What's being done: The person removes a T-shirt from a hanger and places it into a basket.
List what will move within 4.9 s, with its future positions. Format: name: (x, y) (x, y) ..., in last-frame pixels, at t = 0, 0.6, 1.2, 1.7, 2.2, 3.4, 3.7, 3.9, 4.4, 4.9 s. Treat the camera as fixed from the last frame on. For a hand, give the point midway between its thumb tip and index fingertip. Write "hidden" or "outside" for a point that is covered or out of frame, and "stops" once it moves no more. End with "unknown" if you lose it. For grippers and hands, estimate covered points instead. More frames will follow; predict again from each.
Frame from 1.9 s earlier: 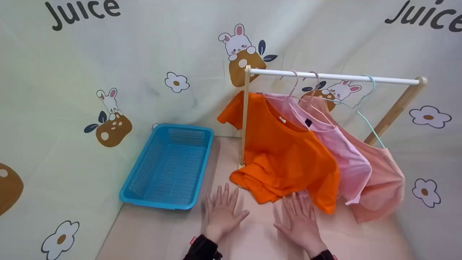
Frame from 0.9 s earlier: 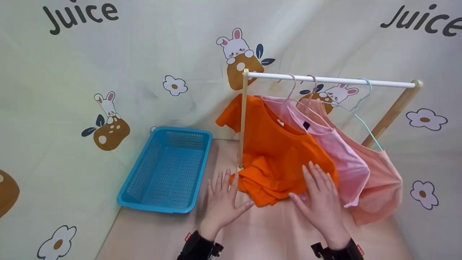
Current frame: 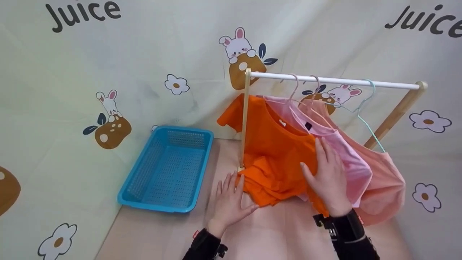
orange T-shirt: (280, 155) (279, 155) (288, 152) (299, 166) (303, 185) (295, 197) (288, 196) (282, 195) (275, 192) (276, 191)
pink wire hanger: (290, 111) (290, 112) (307, 112) (317, 126) (318, 151) (290, 168) (281, 166) (278, 164) (275, 159) (280, 158)
left hand: (248, 191) (254, 191) (263, 183) (266, 172) (258, 170) (241, 162) (231, 162) (225, 161) (225, 161) (229, 164)
right hand: (306, 152) (309, 143) (327, 140) (343, 157) (350, 182) (330, 183) (323, 180) (316, 178) (302, 161) (279, 158)

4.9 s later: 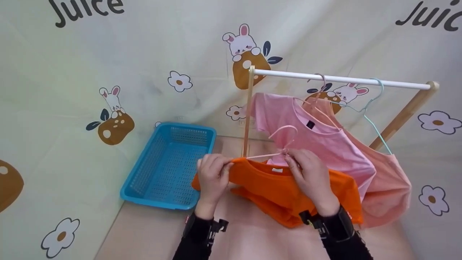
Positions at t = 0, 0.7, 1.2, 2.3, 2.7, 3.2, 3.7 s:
orange T-shirt: (278, 191) (278, 189) (279, 187) (268, 187) (271, 192) stops
pink wire hanger: (283, 157) (295, 161) (300, 160) (300, 147) (289, 145) (285, 145) (309, 134)
left hand: (230, 163) (218, 159) (209, 156) (231, 162) (263, 179) (263, 184) (259, 185)
right hand: (282, 157) (297, 164) (304, 165) (313, 157) (300, 155) (297, 154) (325, 150)

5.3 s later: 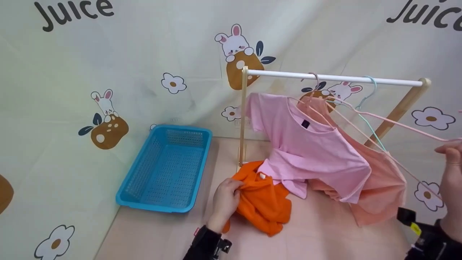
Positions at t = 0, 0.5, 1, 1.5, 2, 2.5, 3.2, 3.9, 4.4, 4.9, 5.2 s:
orange T-shirt: (260, 198) (260, 199) (254, 199) (233, 177) (240, 180) (237, 190) (231, 189) (208, 140) (172, 158) (177, 173) (167, 175)
pink wire hanger: hidden hidden hidden (387, 127) (376, 125) stops
left hand: (239, 188) (236, 189) (229, 182) (205, 152) (221, 154) (258, 196) (243, 191) (193, 145) (165, 148) (174, 150) (185, 152)

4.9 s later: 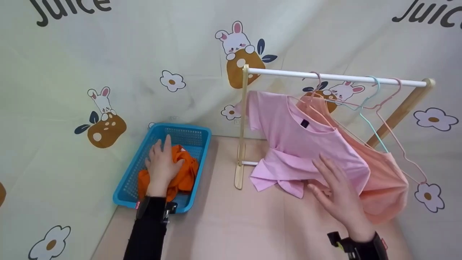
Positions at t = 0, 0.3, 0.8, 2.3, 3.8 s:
light pink T-shirt: (305, 149) (305, 149) (305, 149) (304, 147) (306, 193)
pink wire hanger: (311, 110) (311, 110) (311, 110) (320, 111) (310, 173)
left hand: (173, 149) (184, 152) (207, 162) (242, 179) (261, 162)
right hand: (308, 175) (316, 149) (319, 125) (331, 114) (323, 175)

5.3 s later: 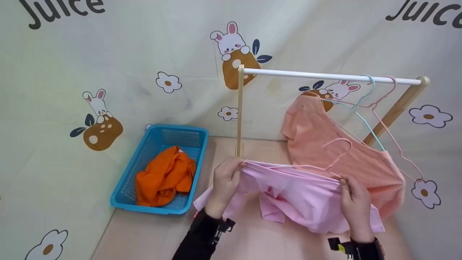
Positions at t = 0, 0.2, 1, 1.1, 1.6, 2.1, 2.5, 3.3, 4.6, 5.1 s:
light pink T-shirt: (296, 195) (295, 195) (288, 193) (288, 190) (278, 183) (280, 191) (281, 195) (265, 192) (252, 191) (250, 190)
pink wire hanger: (323, 175) (322, 174) (330, 178) (324, 172) (326, 148) (298, 150) (279, 152) (305, 136) (304, 120) (306, 119)
left hand: (243, 164) (245, 164) (238, 160) (237, 159) (241, 162) (260, 176) (278, 192) (248, 192) (226, 188) (257, 193)
right hand: (336, 180) (335, 182) (333, 179) (334, 174) (341, 153) (311, 149) (292, 149) (301, 124) (305, 104) (319, 117)

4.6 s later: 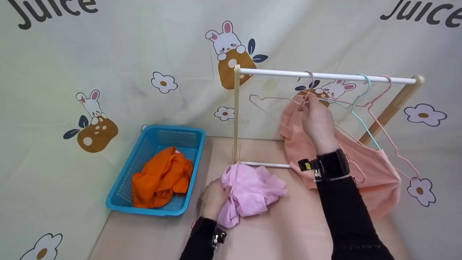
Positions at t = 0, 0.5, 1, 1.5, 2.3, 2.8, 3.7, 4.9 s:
light pink T-shirt: (249, 191) (247, 190) (247, 191) (250, 194) (202, 146) (164, 161) (160, 173) (153, 177)
peach T-shirt: (348, 160) (348, 160) (348, 160) (348, 160) (348, 160) (348, 160) (348, 160) (330, 156)
left hand: (223, 188) (254, 193) (252, 201) (241, 203) (191, 157) (157, 164) (165, 178) (201, 173)
right hand: (301, 104) (315, 116) (318, 152) (320, 166) (336, 175) (350, 167) (362, 132) (379, 131)

